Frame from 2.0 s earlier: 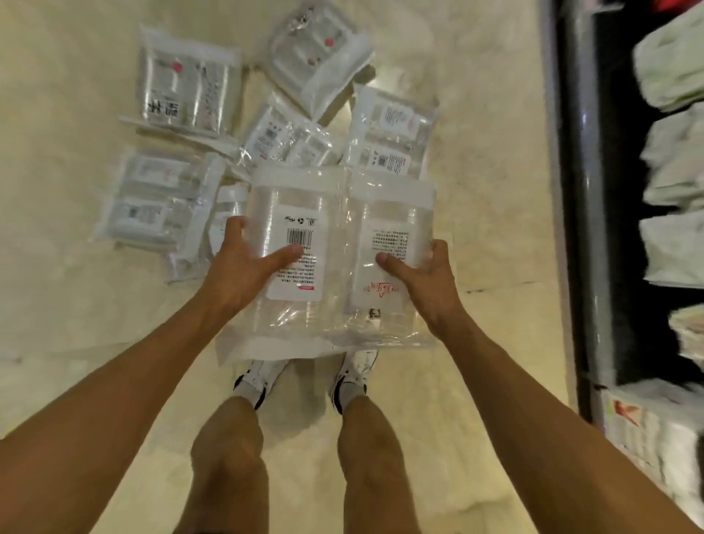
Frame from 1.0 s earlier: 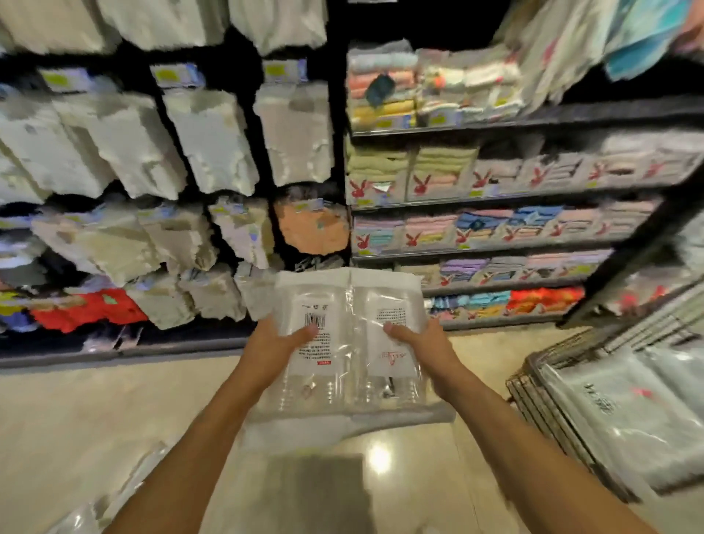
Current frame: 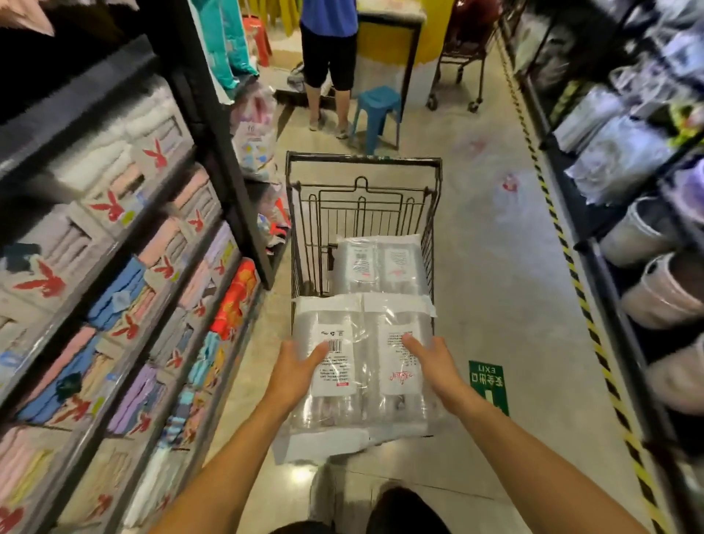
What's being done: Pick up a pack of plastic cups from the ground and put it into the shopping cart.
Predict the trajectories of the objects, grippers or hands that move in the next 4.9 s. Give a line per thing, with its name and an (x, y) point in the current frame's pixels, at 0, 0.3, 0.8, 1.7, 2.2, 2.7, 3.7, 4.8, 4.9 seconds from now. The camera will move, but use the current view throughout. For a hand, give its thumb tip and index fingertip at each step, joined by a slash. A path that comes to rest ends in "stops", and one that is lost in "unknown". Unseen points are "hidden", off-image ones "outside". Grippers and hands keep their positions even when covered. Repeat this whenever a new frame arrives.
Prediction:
clear pack of plastic cups: (361, 372) (379, 361) stops
left hand: (330, 345)/(327, 338) (354, 332)/(342, 334) (360, 340)/(343, 340) (258, 262)/(217, 243) unknown
right hand: (399, 331)/(411, 337) (417, 333)/(431, 338) (414, 339)/(430, 344) (299, 249)/(293, 208) unknown

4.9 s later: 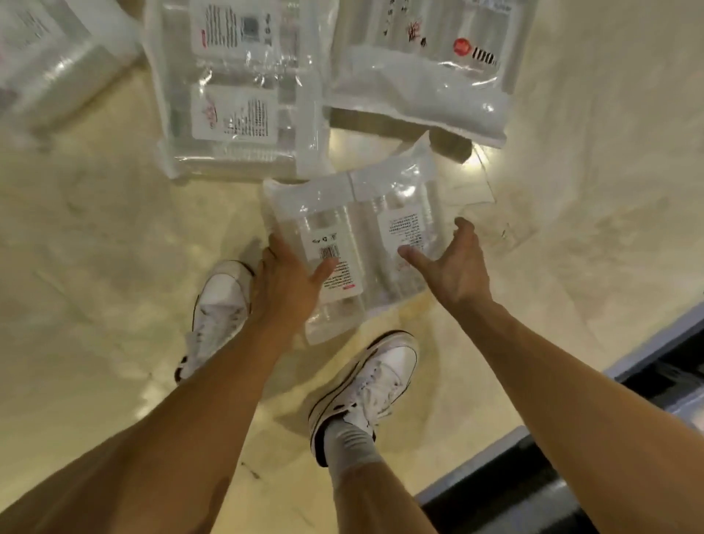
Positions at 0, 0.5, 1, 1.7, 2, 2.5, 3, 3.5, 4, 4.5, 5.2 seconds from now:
clear pack of plastic cups: (361, 242) (362, 277) hidden hidden hidden hidden hidden hidden hidden hidden hidden
left hand: (337, 257)/(283, 242) (322, 277)/(301, 267) unknown
right hand: (396, 248)/(454, 220) (405, 263)/(450, 243) unknown

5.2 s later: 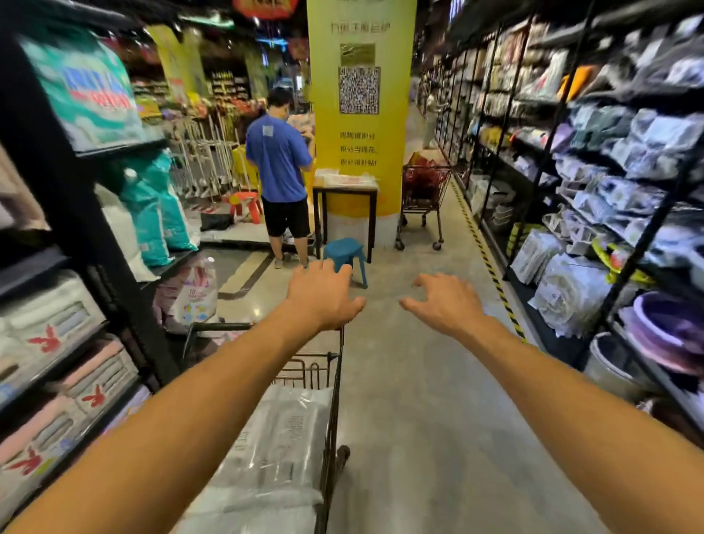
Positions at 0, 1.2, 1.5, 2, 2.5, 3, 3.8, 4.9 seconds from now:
black wire shopping cart: (269, 440) (269, 440) (269, 440) (269, 440) (269, 440) (269, 440) (244, 457) outside
left hand: (364, 298)/(344, 275) (413, 200)/(393, 193) (372, 199)/(352, 199) (311, 222)/(289, 224) (270, 236)/(257, 243) (307, 261)/(318, 275) (291, 319)/(311, 330) (228, 451)/(260, 472)
right hand: (395, 294)/(415, 277) (439, 196)/(444, 187) (384, 193)/(381, 187) (315, 209)/(305, 205) (262, 227)/(240, 225) (275, 262)/(252, 268) (265, 311)/(244, 326) (188, 451)/(156, 464)

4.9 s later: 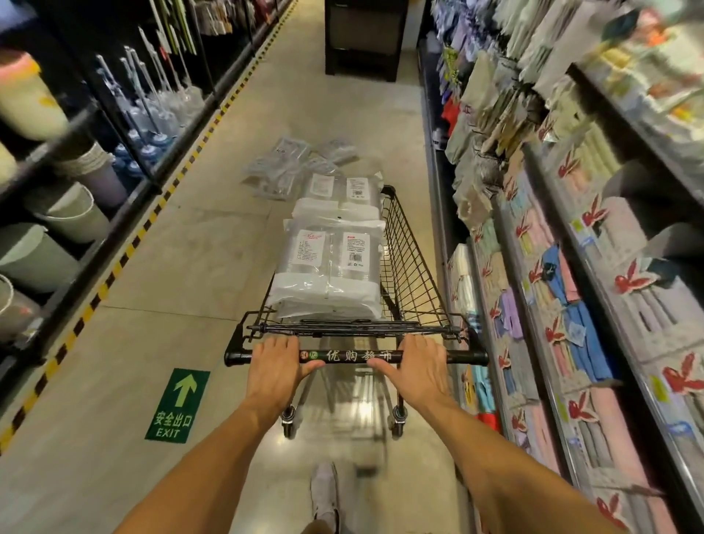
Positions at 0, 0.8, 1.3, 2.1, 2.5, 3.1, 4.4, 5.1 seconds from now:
black wire shopping cart: (352, 275) (373, 143) (380, 120) (377, 187) stops
left hand: (325, 359)/(293, 359) (353, 176)/(331, 184) (364, 143)/(343, 155) outside outside outside (246, 140)/(238, 151) (253, 148)/(246, 156)
right hand: (369, 356)/(403, 353) (384, 171)/(406, 184) (389, 149)/(410, 159) outside outside outside (262, 136)/(271, 135) (263, 140)/(273, 148)

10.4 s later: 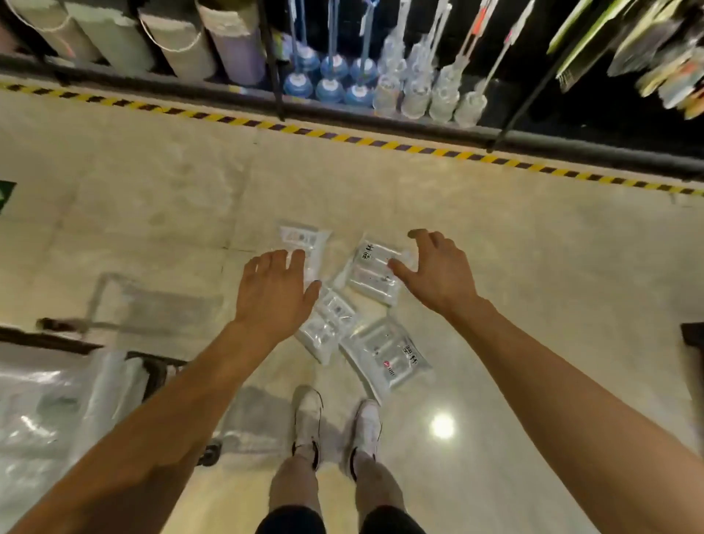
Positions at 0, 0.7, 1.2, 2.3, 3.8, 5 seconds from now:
clear pack of plastic cups: (386, 357) (386, 357) (390, 356) (217, 285) outside outside
left hand: (312, 286)/(291, 261) (380, 339)/(374, 322) (383, 342)/(374, 322) (139, 278)/(111, 293) outside outside
right hand: (391, 261)/(411, 238) (401, 370)/(417, 371) (397, 363)/(410, 375) (251, 253)/(289, 229) outside outside

